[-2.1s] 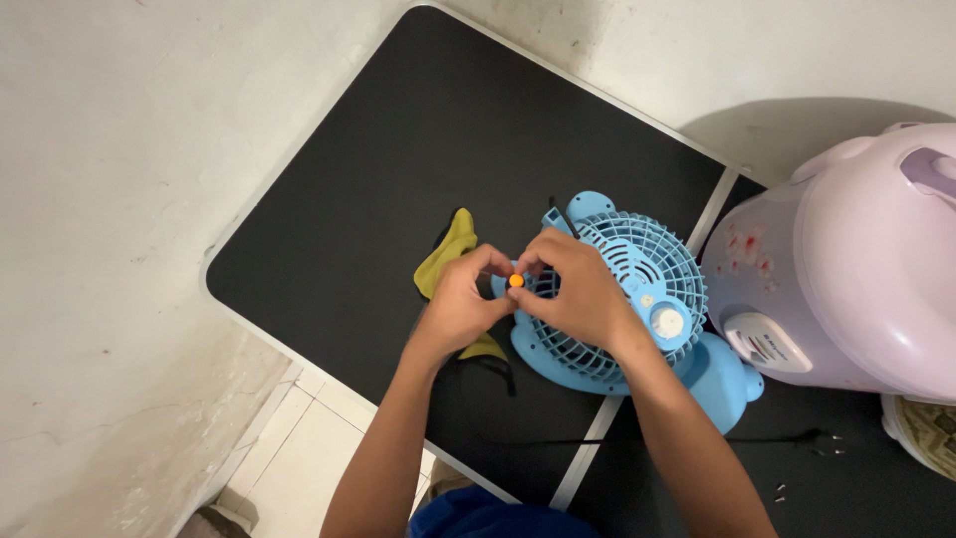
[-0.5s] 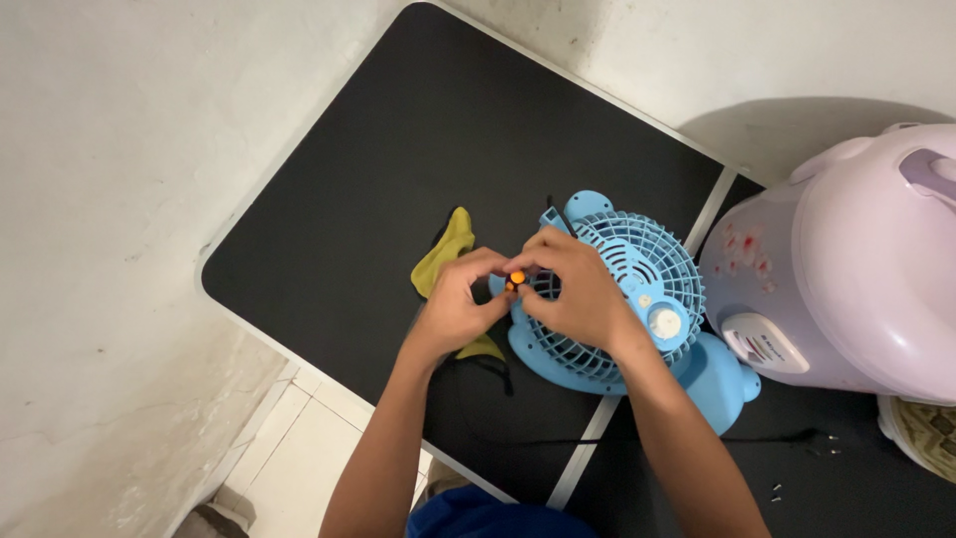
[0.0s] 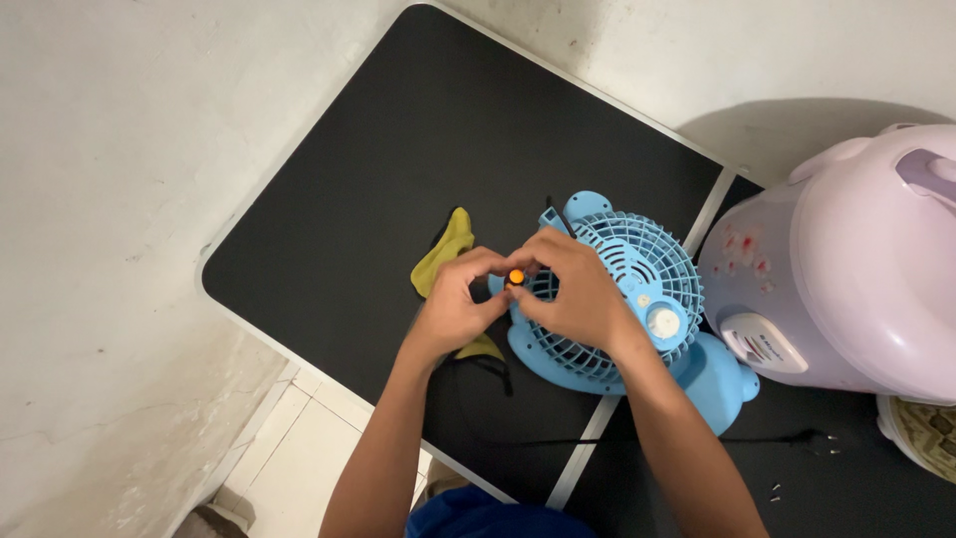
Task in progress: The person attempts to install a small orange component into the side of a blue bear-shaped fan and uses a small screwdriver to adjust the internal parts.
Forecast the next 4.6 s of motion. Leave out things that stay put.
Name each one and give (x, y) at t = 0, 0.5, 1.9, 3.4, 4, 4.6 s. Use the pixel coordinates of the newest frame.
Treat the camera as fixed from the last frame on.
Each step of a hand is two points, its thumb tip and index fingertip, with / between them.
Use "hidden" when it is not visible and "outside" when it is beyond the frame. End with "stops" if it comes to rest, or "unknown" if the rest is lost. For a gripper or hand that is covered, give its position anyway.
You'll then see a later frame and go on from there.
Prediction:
orange and black screwdriver: (514, 282) (514, 283) (514, 283) (504, 244) stops
left hand: (516, 299)/(519, 276) (514, 298)/(513, 275) (516, 299)/(512, 278) (510, 256)/(509, 233) (509, 260)/(509, 237) (513, 266)/(506, 246)
right hand: (513, 292)/(508, 270) (512, 296)/(516, 274) (513, 294)/(515, 273) (530, 271)/(503, 233) stops

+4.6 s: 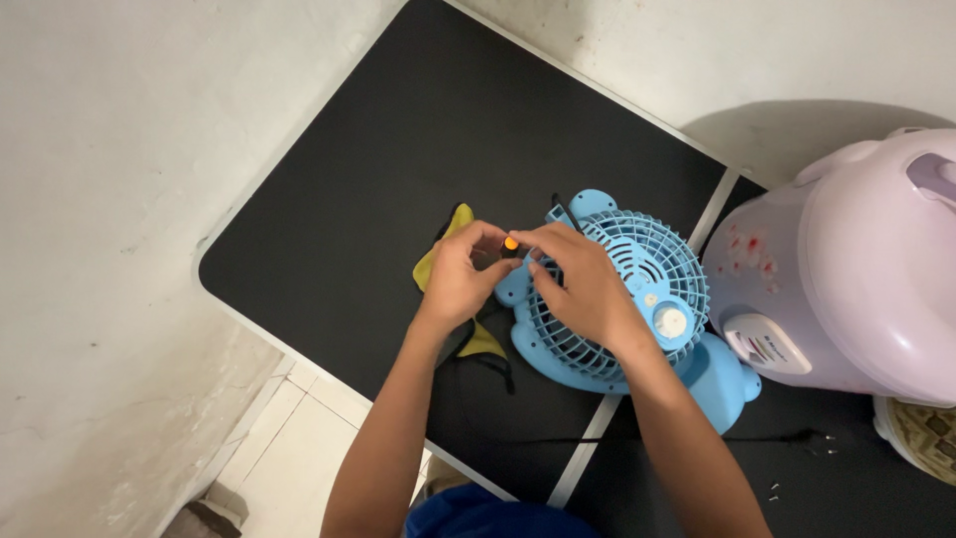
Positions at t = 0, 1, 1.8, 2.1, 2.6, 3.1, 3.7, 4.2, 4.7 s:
left hand: (518, 264)/(510, 243) (522, 256)/(500, 247) (523, 257)/(513, 241) (509, 260)/(520, 229) (512, 260)/(521, 226) (514, 262)/(523, 227) (507, 269)/(522, 239) (515, 261)/(516, 233) (514, 263)/(515, 235)
right hand: (533, 267)/(511, 234) (532, 269)/(507, 237) (532, 270)/(509, 244) (534, 270)/(510, 242) (534, 271)/(507, 242) (535, 269)/(509, 244) (511, 258)/(508, 241) stops

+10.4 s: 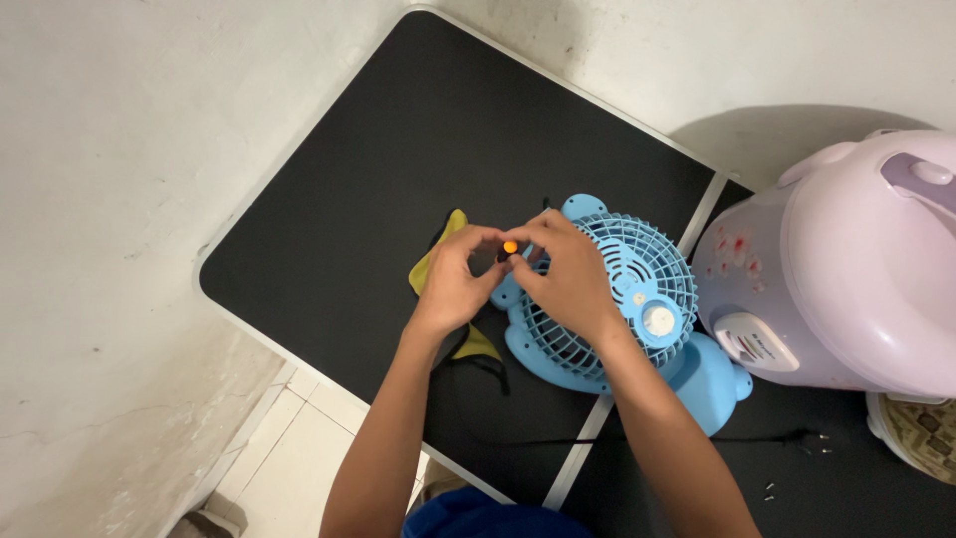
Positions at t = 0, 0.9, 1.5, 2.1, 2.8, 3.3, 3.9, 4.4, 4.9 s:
blue bear-shaped fan: (617, 305) (617, 305) (611, 320) (619, 341) (634, 377) (617, 380) (568, 359) (545, 333) (541, 316)
orange and black screwdriver: (509, 251) (517, 230) (533, 240) (537, 257) (536, 285) (540, 274) (478, 263) (442, 257) (435, 280)
left hand: (508, 263)/(510, 244) (521, 241)/(521, 222) (535, 249)/(540, 231) (542, 262)/(545, 246) (539, 292)/(544, 277) (545, 270)/(557, 258) (480, 266)/(488, 249) (445, 260)/(450, 244) (436, 279)/(445, 266)
right hand: (511, 260)/(503, 239) (541, 254)/(540, 227) (617, 259)/(641, 233) (627, 285)/(648, 256) (641, 328)/(662, 293) (646, 370)/(677, 331) (592, 329)/(615, 294) (557, 300)/(576, 263) (554, 278)/(572, 234)

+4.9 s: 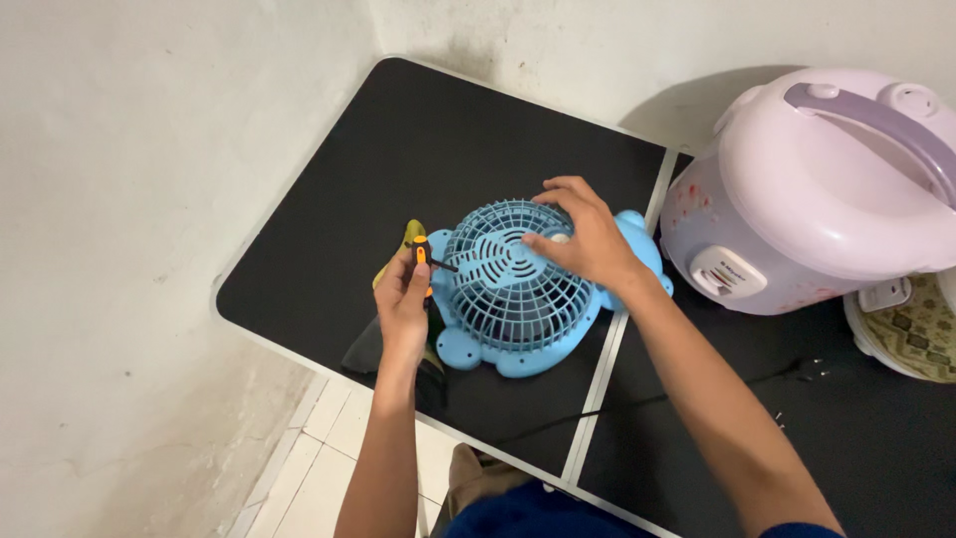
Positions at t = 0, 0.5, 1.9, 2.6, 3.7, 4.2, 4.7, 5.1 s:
blue bear-shaped fan: (521, 281) (526, 278) (524, 257) (542, 247) (553, 231) (559, 233) stops
orange and black screwdriver: (423, 263) (420, 219) (428, 210) (456, 234) (482, 242) (491, 258) (539, 279) (557, 293)
left hand: (423, 261)/(431, 251) (422, 224)/(425, 210) (427, 215)/(435, 203) (454, 239)/(463, 229) (486, 244)/(484, 235) (494, 261)/(492, 250) (542, 289)/(534, 271) (563, 304)/(560, 282)
right hand: (527, 241)/(537, 202) (529, 308)/(562, 243) (529, 322)/(578, 245) (577, 315)/(584, 240) (596, 264)/(611, 218) (616, 248)/(622, 216) (612, 281)/(609, 262) (585, 285)/(579, 263)

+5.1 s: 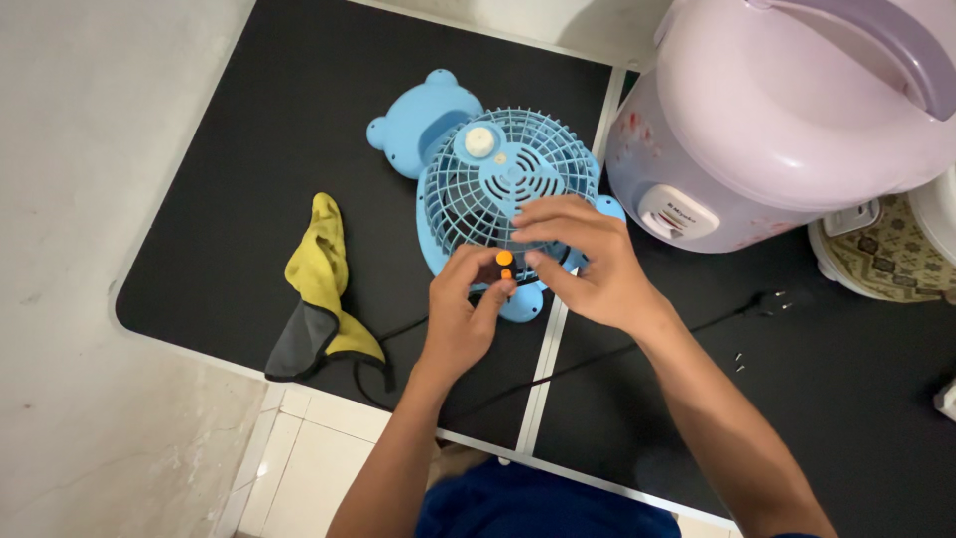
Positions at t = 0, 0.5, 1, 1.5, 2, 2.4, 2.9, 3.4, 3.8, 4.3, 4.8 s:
orange and black screwdriver: (505, 271) (493, 275) (488, 285) (487, 288) (485, 287) (491, 285) (491, 290) stops
left hand: (513, 282)/(507, 258) (497, 286)/(494, 261) (494, 296)/(489, 270) (510, 297)/(486, 278) (502, 298)/(488, 277) (499, 296)/(494, 269) (510, 296)/(490, 278) (502, 300)/(490, 279) (503, 303)/(495, 261) (517, 297)/(491, 278) (513, 298)/(490, 284)
right hand: (532, 260)/(520, 236) (494, 269)/(486, 251) (493, 283)/(488, 272) (495, 296)/(493, 287) (495, 292)/(491, 283) (490, 294)/(492, 282) (493, 296)/(498, 287) stops

